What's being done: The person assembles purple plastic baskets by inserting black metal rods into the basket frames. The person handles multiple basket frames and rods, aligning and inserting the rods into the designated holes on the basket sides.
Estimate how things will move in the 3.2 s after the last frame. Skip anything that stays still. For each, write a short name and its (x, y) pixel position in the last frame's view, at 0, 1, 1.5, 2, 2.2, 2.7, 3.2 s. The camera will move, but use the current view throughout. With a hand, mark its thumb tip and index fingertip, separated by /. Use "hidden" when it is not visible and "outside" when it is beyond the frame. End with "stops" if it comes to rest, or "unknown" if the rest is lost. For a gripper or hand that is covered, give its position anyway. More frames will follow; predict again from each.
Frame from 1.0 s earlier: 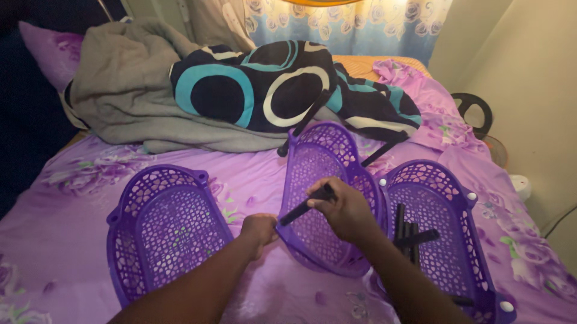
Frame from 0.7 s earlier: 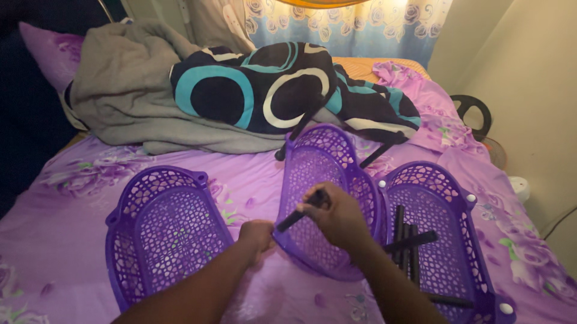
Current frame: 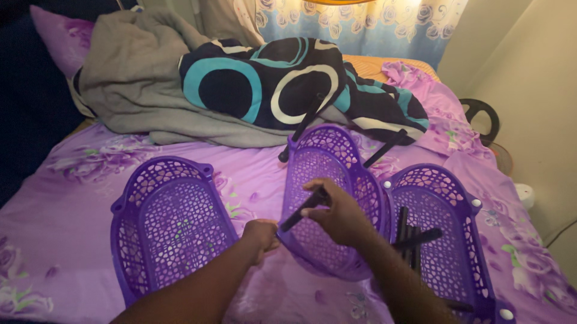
purple plastic basket with rods: (330, 196) (318, 211) (318, 218) (308, 202) (295, 200) (302, 208) (312, 196)
black rod: (302, 211) (269, 243) (288, 254) (294, 253) (323, 262) (369, 236) (387, 224)
left hand: (275, 230)/(278, 226) (256, 280)/(259, 273) (272, 274)/(275, 278) (254, 233)/(251, 231) (236, 205)/(239, 208) (216, 208)/(225, 217) (244, 217)/(249, 219)
right hand: (302, 212)/(304, 192) (278, 245)/(286, 217) (317, 280)/(307, 303) (327, 286)/(336, 271) (358, 263)/(356, 255) (384, 237)/(381, 241) (385, 215)/(381, 216)

